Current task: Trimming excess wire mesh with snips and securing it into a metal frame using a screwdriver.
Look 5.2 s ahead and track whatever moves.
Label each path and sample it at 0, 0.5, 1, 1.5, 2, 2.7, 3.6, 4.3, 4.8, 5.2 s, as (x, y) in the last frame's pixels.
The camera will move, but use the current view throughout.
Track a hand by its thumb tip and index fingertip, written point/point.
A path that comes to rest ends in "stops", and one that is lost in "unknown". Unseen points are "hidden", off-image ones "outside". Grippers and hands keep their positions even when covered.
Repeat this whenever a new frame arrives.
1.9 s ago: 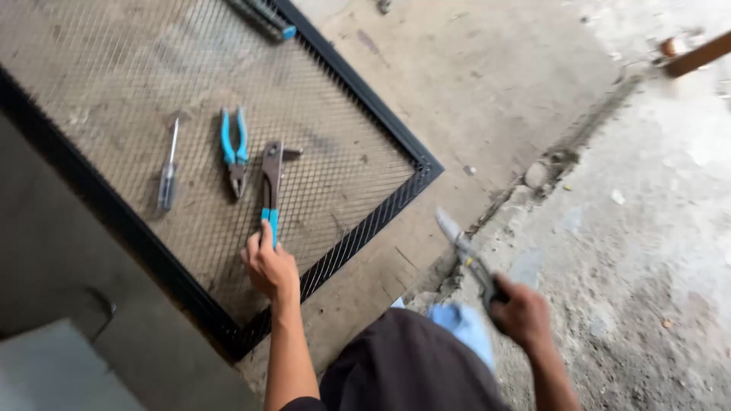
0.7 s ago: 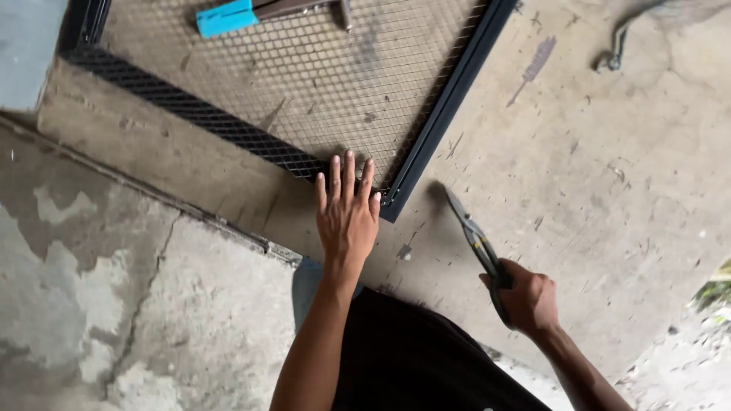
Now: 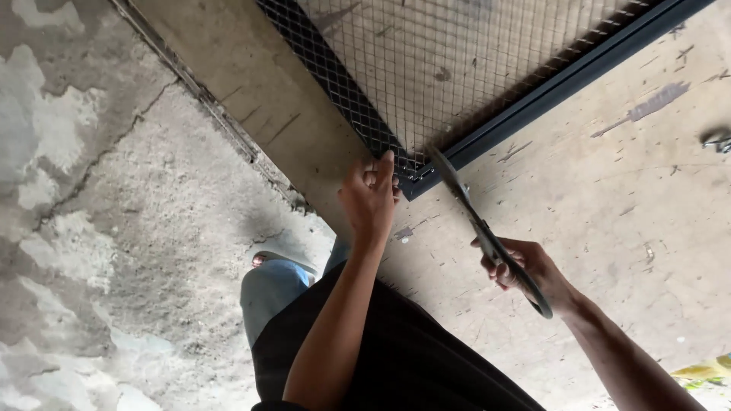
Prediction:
grey-handled tin snips: (484, 232) (475, 238) (467, 227) (465, 232) (456, 221) (449, 207) (442, 194) (439, 202) (433, 196) (425, 190)
strip of wire mesh: (348, 100) (363, 113) (362, 116) (363, 120) (362, 118) (363, 119) (365, 121) (361, 114) stops
left hand: (391, 154)/(387, 167) (394, 149)/(393, 163) (391, 153)/(398, 164) (388, 154)/(396, 165) (389, 153)/(398, 165) (391, 151)/(398, 163) (387, 156)/(389, 166) (376, 137)/(387, 146) stops
right hand: (492, 267)/(487, 278) (489, 270)/(494, 290) (492, 252)/(479, 279) (472, 263)/(483, 280) (475, 238)/(469, 266) (461, 231)/(464, 256) (443, 226)/(445, 232) (455, 226)/(453, 252) (432, 227)/(452, 248) (421, 221)/(443, 243)

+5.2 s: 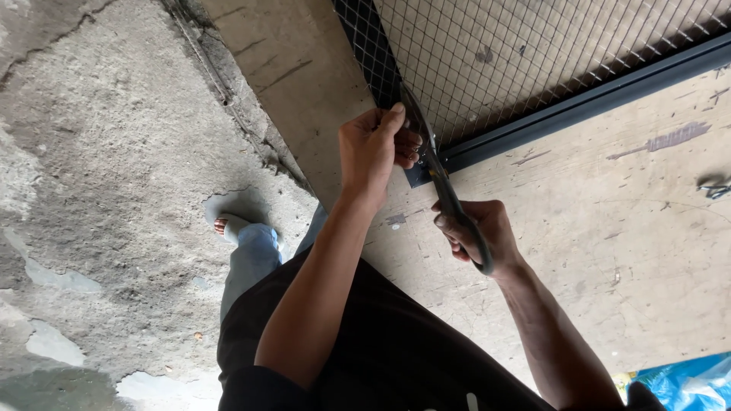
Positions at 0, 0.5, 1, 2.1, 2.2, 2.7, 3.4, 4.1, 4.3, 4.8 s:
grey-handled tin snips: (442, 183) (438, 167) (440, 144) (439, 160) (438, 160) (476, 151) (444, 160) (445, 165) (446, 165) (434, 146)
strip of wire mesh: (383, 80) (378, 82) (372, 73) (372, 54) (371, 53) (367, 54) (367, 53) (369, 50) (366, 43) (365, 44)
left hand: (401, 109)/(411, 126) (400, 107)/(406, 125) (378, 112)/(380, 141) (385, 67)/(381, 73) (384, 67)/(381, 73) (379, 71)/(378, 77) (381, 73)/(370, 73) (373, 63)/(376, 68) (364, 56)/(378, 77) (362, 51)/(378, 77)
right hand: (432, 216)/(449, 243) (429, 199)/(449, 228) (430, 181)/(440, 193) (462, 201)/(424, 197) (456, 207)/(429, 202) (474, 203)/(459, 199) (448, 202)/(439, 186) (445, 200)/(450, 223) (457, 195)/(456, 228) (452, 172)/(437, 208)

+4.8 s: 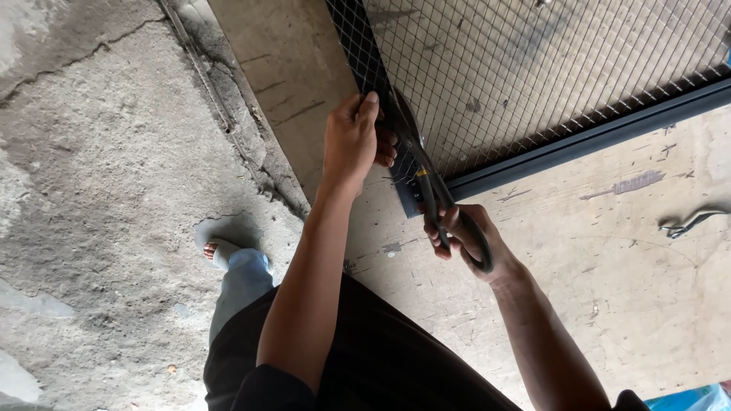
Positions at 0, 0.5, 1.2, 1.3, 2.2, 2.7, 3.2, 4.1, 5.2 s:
grey-handled tin snips: (432, 180) (427, 177) (423, 161) (422, 161) (413, 137) (407, 127) (403, 114) (427, 120) (406, 166)
strip of wire mesh: (375, 91) (375, 98) (384, 112) (384, 112) (382, 118) (373, 110) (363, 106) (350, 115) (353, 100)
left hand: (372, 97)/(384, 119) (370, 99)/(385, 119) (375, 64)/(368, 86) (366, 61)/(370, 91) (365, 62)/(382, 79) (366, 59)/(380, 78) (363, 55)/(378, 75) (357, 61)/(360, 85) (355, 58)/(342, 83)
right hand: (448, 204)/(433, 236) (424, 207)/(436, 236) (433, 200)/(423, 217) (434, 197)/(417, 209) (410, 159)/(420, 200) (405, 156)/(419, 189) (393, 141)/(416, 176) (419, 157)/(440, 184) (397, 195)/(400, 205)

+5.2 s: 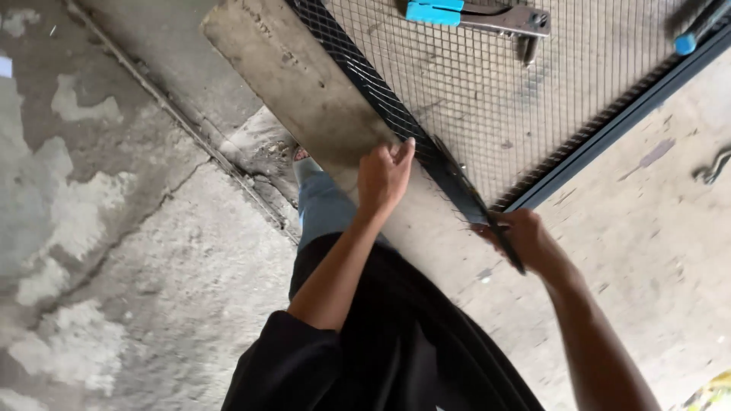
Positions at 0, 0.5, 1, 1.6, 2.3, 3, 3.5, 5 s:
grey-handled tin snips: (476, 203) (475, 216) (467, 171) (454, 156) (447, 149) (440, 140) (429, 135) (410, 108)
strip of wire mesh: (420, 171) (407, 152) (418, 153) (422, 151) (424, 156) (420, 155) (400, 150) (344, 156)
left hand: (417, 144)/(405, 163) (391, 110)/(390, 130) (383, 107)/(392, 122) (377, 106)/(394, 118) (377, 106)/(394, 116) (376, 106)/(395, 117) (374, 102)/(394, 114) (373, 91)/(385, 102)
right hand: (479, 227)/(483, 233) (470, 245)/(483, 237) (483, 190)/(489, 213) (479, 168)/(475, 200) (471, 161)/(469, 192) (458, 158)/(463, 182) (438, 158)/(442, 174) (420, 127)/(430, 153)

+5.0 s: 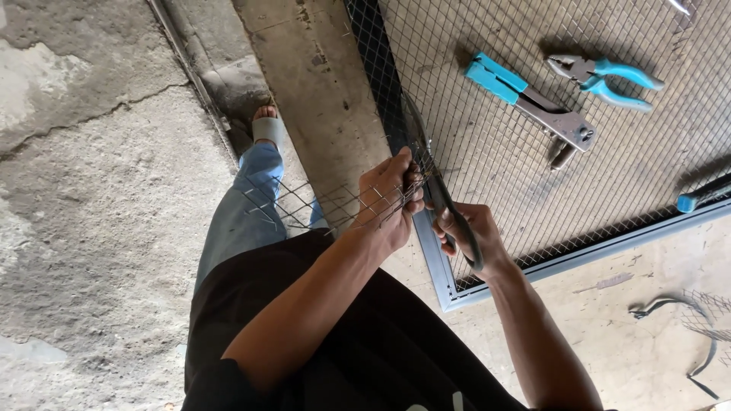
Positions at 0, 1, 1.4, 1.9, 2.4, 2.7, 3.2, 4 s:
grey-handled tin snips: (435, 183) (431, 171) (450, 176) (473, 174) (441, 186) (441, 186) (439, 182) (458, 184)
strip of wire mesh: (348, 205) (328, 207) (342, 214) (391, 237) (345, 212) (412, 247) (412, 233) (378, 231)
left hand: (405, 148)/(413, 169) (402, 144)/(407, 165) (393, 151)/(391, 171) (384, 158)/(389, 179) (399, 151)/(395, 175) (402, 155)/(409, 166) (397, 104)/(390, 112) (394, 102)/(396, 114)
right hand: (437, 211)/(435, 234) (428, 199)/(429, 223) (449, 207)/(464, 235) (465, 219)/(465, 205) (435, 218)/(446, 205) (434, 216)/(445, 203) (435, 222)/(439, 209) (465, 219)/(463, 239)

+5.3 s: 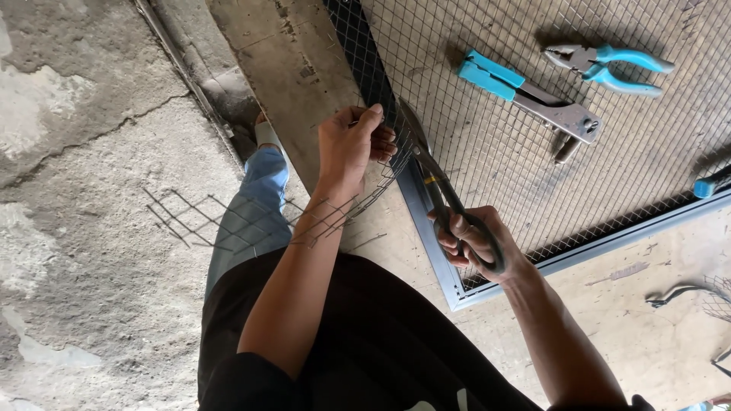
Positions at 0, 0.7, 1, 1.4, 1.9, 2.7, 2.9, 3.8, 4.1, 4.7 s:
grey-handled tin snips: (440, 186) (438, 180) (441, 183) (448, 205) (447, 202) (446, 215) (449, 214) (470, 206) (450, 205) (455, 236)
strip of wire mesh: (314, 226) (396, 248) (355, 249) (353, 253) (348, 251) (341, 249) (341, 251) (360, 267) (358, 264) (339, 246)
right hand: (451, 210)/(440, 239) (440, 216)/(441, 212) (445, 216)/(439, 227) (474, 231)/(454, 261) (467, 228)/(451, 260) (469, 243)/(450, 268) (475, 244)/(452, 270) (472, 243)/(468, 263) (443, 231)/(444, 227) (479, 266)/(457, 287)

